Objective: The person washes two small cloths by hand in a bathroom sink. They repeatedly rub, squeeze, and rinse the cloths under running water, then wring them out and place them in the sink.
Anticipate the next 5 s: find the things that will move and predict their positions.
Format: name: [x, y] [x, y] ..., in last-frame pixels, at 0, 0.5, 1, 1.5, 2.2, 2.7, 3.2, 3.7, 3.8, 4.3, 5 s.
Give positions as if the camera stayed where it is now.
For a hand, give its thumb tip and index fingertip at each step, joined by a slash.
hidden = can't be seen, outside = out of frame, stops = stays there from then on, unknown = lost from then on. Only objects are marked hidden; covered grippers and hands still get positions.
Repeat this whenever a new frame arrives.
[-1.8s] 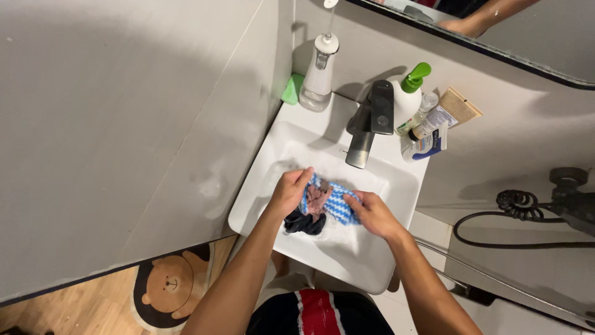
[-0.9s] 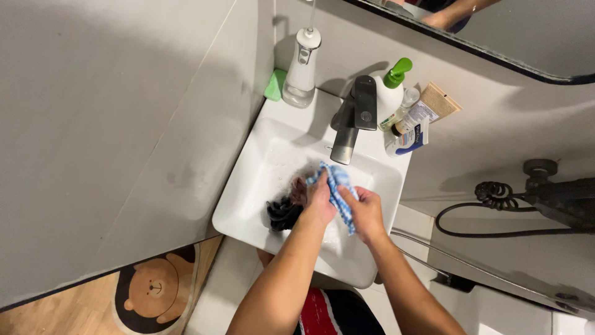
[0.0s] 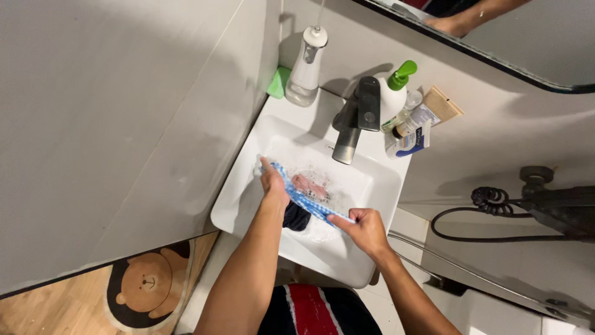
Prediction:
blue and white zigzag cloth: [307, 201] [310, 173] [310, 191] [319, 188] [321, 190] [334, 193] [326, 187] [320, 187] [330, 178] [312, 183] [274, 169]
pinkish-brown cloth: [311, 187] [311, 187] [311, 187] [311, 187] [311, 187] [311, 187] hidden hidden hidden hidden [291, 188]
left hand: [265, 159]/[278, 165] [302, 165]/[304, 162] [314, 173]/[307, 176] [314, 183]/[308, 189] [300, 175]/[284, 191] [287, 191]/[278, 199] [306, 176]/[314, 182] [306, 169]/[306, 173] [314, 176]/[311, 177] [308, 181]/[297, 184] [288, 163]/[274, 172]
right hand: [333, 218]/[354, 231] [309, 194]/[311, 181] [311, 190]/[312, 182] [324, 194]/[332, 192] [348, 197]/[360, 209] [372, 192]/[384, 199] [336, 197]/[333, 187] [324, 177]/[312, 175] [324, 168]/[316, 166] [312, 168]/[309, 178] [303, 181]/[312, 172]

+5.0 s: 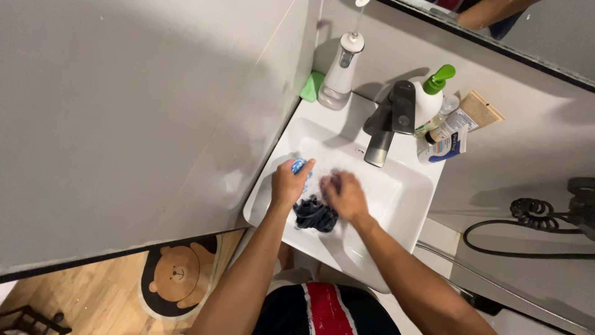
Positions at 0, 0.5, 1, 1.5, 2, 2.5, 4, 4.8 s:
black cloth: [315, 215] [348, 208] [329, 220] [299, 193] [285, 199] stops
pinkish-brown cloth: [331, 184] [350, 190] [397, 202] [350, 207] [372, 212] [366, 203] [350, 215] [351, 190]
left hand: [312, 163]/[298, 172] [342, 184]/[331, 180] [327, 197]/[319, 205] [333, 224]/[329, 198] [343, 201]/[324, 196] [341, 185]/[348, 199] [339, 191]/[338, 200] [320, 202]/[314, 205]
right hand: [327, 182]/[336, 174] [363, 188]/[348, 190] [397, 182]/[378, 184] [340, 213]/[338, 199] [363, 200]/[354, 195] [374, 199]/[368, 198] [348, 191]/[341, 198] [343, 209]/[339, 191]

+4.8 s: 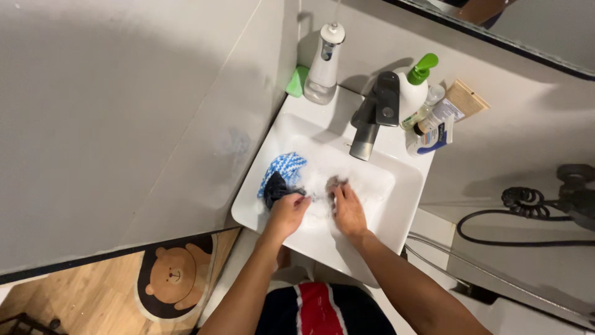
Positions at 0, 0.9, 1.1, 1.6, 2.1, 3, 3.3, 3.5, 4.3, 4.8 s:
pinkish-brown cloth: [336, 186] [307, 174] [312, 184] [321, 191] [327, 196] [334, 196] [332, 189] [331, 197] [336, 178] [313, 164]
left hand: [310, 199]/[304, 203] [295, 200]/[292, 200] [291, 182]/[301, 184] [308, 170]/[321, 182] [310, 175]/[321, 181] [322, 175]/[338, 188] [325, 183]/[330, 195] [305, 198]/[296, 195] [271, 199]/[265, 196] [266, 196]/[263, 198]
right hand: [334, 205]/[329, 187] [309, 175]/[307, 174] [321, 171]/[309, 178] [342, 203]/[343, 198] [337, 191]/[328, 192] [338, 177]/[329, 187] [338, 179]/[335, 190] [331, 210]/[325, 197] [337, 175]/[336, 174] [304, 175]/[307, 160]

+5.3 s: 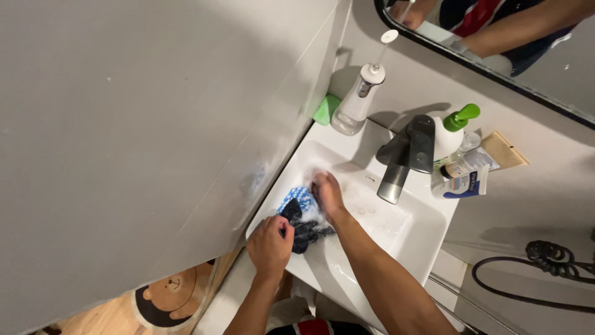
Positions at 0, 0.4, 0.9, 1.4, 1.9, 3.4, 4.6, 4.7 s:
blue and white zigzag cloth: [297, 197] [297, 197] [297, 197] [297, 197] [297, 197] [297, 197] [299, 213] [308, 214]
black cloth: [300, 229] [300, 229] [300, 229] [300, 229] [300, 229] [300, 229] [310, 242] [314, 245]
pinkish-brown cloth: [318, 181] [324, 198] [341, 206] [344, 234] [345, 233] [354, 241] [301, 190] [316, 189]
left hand: [287, 223]/[284, 224] [291, 223]/[288, 225] [338, 196]/[344, 198] [323, 190]/[337, 198] [323, 187]/[335, 203] [355, 225]/[349, 232] [311, 228]/[284, 202] [312, 226]/[293, 210]
right hand: [316, 175]/[311, 178] [331, 172]/[322, 190] [347, 203]/[346, 216] [348, 233]/[353, 245] [351, 231]/[358, 246] [365, 230]/[358, 230] [301, 184]/[297, 190] [318, 189]/[309, 190]

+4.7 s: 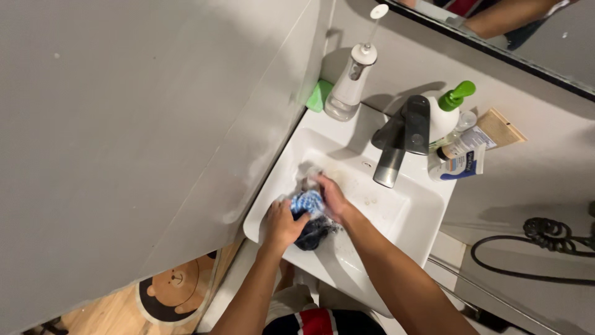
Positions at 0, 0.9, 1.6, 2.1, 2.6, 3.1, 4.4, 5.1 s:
blue and white zigzag cloth: [306, 202] [302, 207] [299, 164] [303, 157] [309, 152] [304, 167] [312, 149] [310, 152]
black cloth: [312, 232] [303, 223] [297, 185] [295, 179] [305, 183] [298, 199] [304, 176] [313, 176]
pinkish-brown cloth: [311, 177] [345, 220] [337, 178] [334, 169] hidden hidden hidden hidden
left hand: [309, 214]/[290, 199] [295, 209]/[287, 200] [281, 208]/[277, 196] [280, 204]/[277, 196] stops
right hand: [314, 177]/[305, 178] [304, 235]/[312, 208] [292, 181]/[303, 166] [290, 187]/[298, 167] [302, 184]/[314, 162] [307, 182]/[315, 164] [300, 188]/[312, 156] [308, 181]/[317, 159]

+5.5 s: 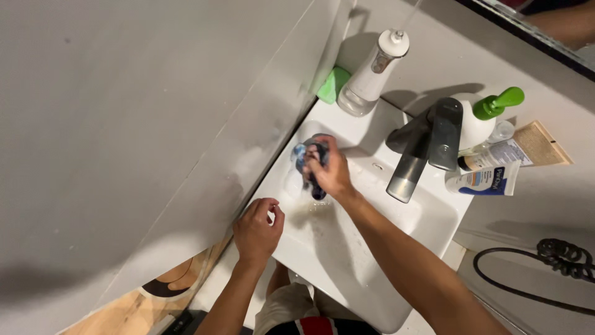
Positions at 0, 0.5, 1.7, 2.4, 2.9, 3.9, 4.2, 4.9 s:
blue and white zigzag cloth: [301, 154] [312, 154] [321, 181] [352, 177] [348, 171] [329, 224] [323, 241] [305, 191]
black cloth: [317, 173] [316, 187] [332, 156] [349, 191] [327, 180] [363, 241] [331, 215] [286, 204]
pinkish-brown cloth: [311, 164] [309, 172] hidden [315, 181] [304, 178] hidden hidden [305, 217]
left hand: [275, 207]/[276, 204] [277, 206]/[277, 203] [277, 207]/[277, 204] [275, 209]/[276, 207] [276, 209]/[276, 207] [352, 246]/[358, 221] [326, 229]/[323, 205] [302, 204]/[307, 200]
right hand: [310, 160]/[314, 144] [304, 168]/[310, 154] [310, 193]/[320, 167] [306, 185]/[314, 165] [312, 202]/[320, 174] [369, 220]/[365, 213] [359, 221]/[361, 212] [357, 205]/[361, 207]

